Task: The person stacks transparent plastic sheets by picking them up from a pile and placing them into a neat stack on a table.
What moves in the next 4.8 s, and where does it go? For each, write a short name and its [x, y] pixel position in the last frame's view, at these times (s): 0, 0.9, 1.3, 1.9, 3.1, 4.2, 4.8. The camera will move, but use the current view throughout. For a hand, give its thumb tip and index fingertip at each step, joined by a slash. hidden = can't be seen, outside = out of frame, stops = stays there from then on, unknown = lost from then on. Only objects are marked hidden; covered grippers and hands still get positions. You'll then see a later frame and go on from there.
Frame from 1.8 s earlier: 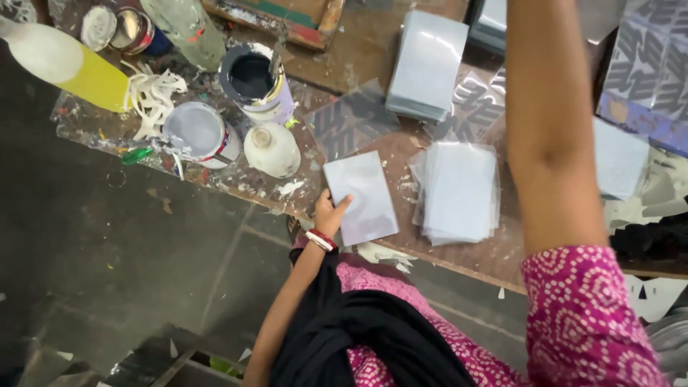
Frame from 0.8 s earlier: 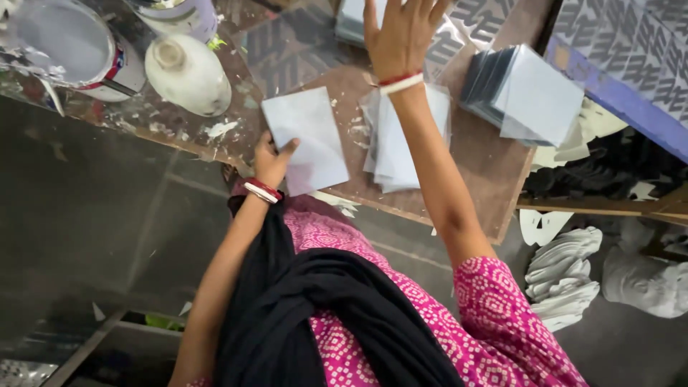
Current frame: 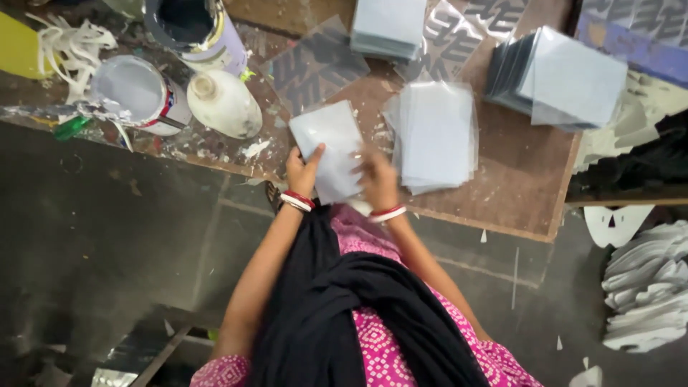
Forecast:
right hand: [371, 168]/[365, 145] [453, 131]/[457, 122] [348, 163]/[357, 143] [362, 166]/[361, 151] [454, 142]/[462, 124] [354, 167]/[361, 153] [396, 158]/[399, 142]

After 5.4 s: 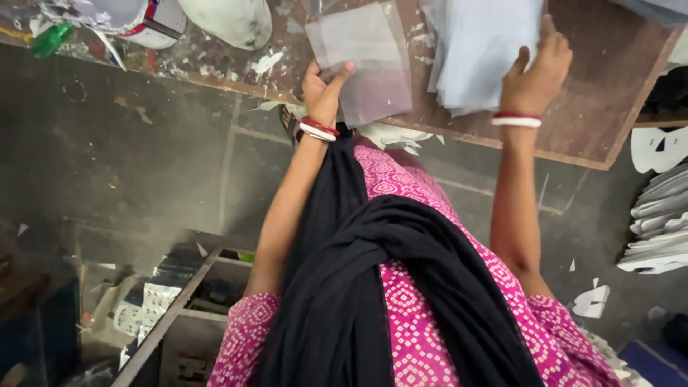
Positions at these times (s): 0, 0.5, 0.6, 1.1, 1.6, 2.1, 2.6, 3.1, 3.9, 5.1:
thin bundle of transparent plastic sheets: [361, 65] [356, 59] [355, 60] [352, 59] [352, 62] [456, 25] [481, 40] stops
thick bundle of transparent plastic sheets: [660, 10] [660, 10] [660, 10] [660, 10] [660, 10] [660, 10] [660, 10] outside outside [130, 214]
left hand: [348, 66]/[338, 55] [340, 66]/[337, 57] [339, 67]/[338, 58] [345, 63]/[333, 61] [337, 62]/[334, 56] [392, 31]/[402, 22] [420, 78]/[393, 56] [449, 100]/[423, 59] [438, 86]/[432, 63] [271, 63]/[342, 32]
right hand: [514, 45]/[522, 28] [429, 73]/[429, 63] [492, 51]/[501, 35] [381, 78]/[394, 55] [527, 44]/[530, 30] [495, 42]/[500, 32] [497, 44]/[514, 43] [652, 3]/[619, 6] outside [391, 108]/[365, 83]

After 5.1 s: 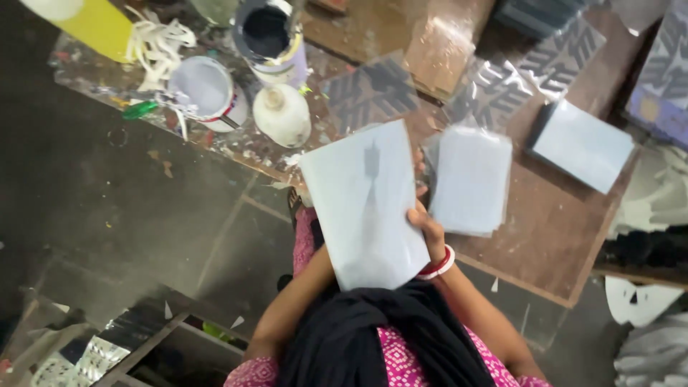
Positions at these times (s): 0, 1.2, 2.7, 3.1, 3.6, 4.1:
thick bundle of transparent plastic sheets: [365, 206] [256, 246] [366, 138] [370, 142] [380, 146] [374, 146]
left hand: [335, 166]/[386, 158] [370, 190]/[352, 173] [362, 177]/[345, 160] stops
right hand: [413, 212]/[393, 193] [387, 181]/[388, 184] [384, 180]/[407, 160] [401, 182]/[407, 164] [405, 179]/[420, 165] [438, 174]/[441, 167]

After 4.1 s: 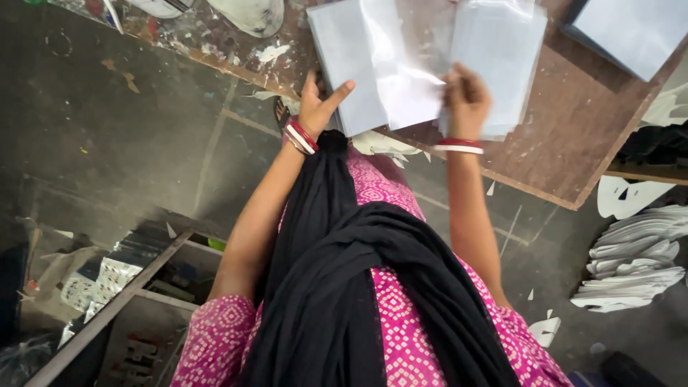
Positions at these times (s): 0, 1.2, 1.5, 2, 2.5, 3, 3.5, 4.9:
right hand: [454, 76]/[459, 66] [431, 77]/[441, 63] [480, 81]/[482, 71] [392, 89]/[410, 64] [502, 81]/[517, 62] [420, 92]/[425, 68] [405, 85]/[420, 66] [446, 81]/[449, 73]

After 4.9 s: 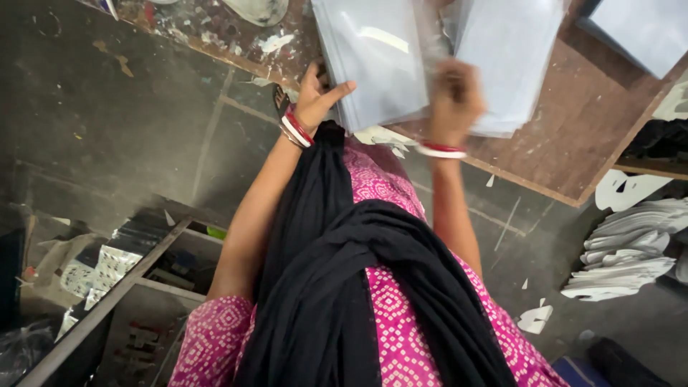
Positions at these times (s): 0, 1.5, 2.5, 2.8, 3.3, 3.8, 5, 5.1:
right hand: [451, 73]/[454, 65] [425, 56]/[435, 48] [505, 60]/[517, 43] [408, 74]/[416, 61] [415, 70]/[424, 54] [413, 68]/[420, 38] [509, 63]/[521, 58] [465, 71]/[478, 57]

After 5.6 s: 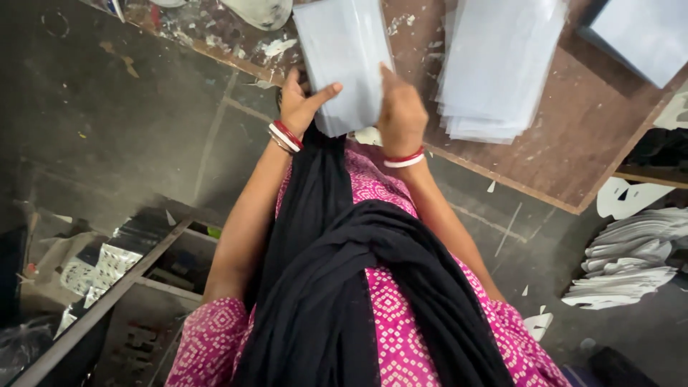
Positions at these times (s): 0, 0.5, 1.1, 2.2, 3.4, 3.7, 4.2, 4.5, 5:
right hand: [391, 89]/[395, 65] [409, 83]/[411, 60] [457, 78]/[468, 56] [402, 73]/[408, 62] [417, 71]/[427, 49] [443, 76]/[447, 68] [373, 79]/[387, 58] [426, 87]/[425, 68] [373, 85]/[383, 64]

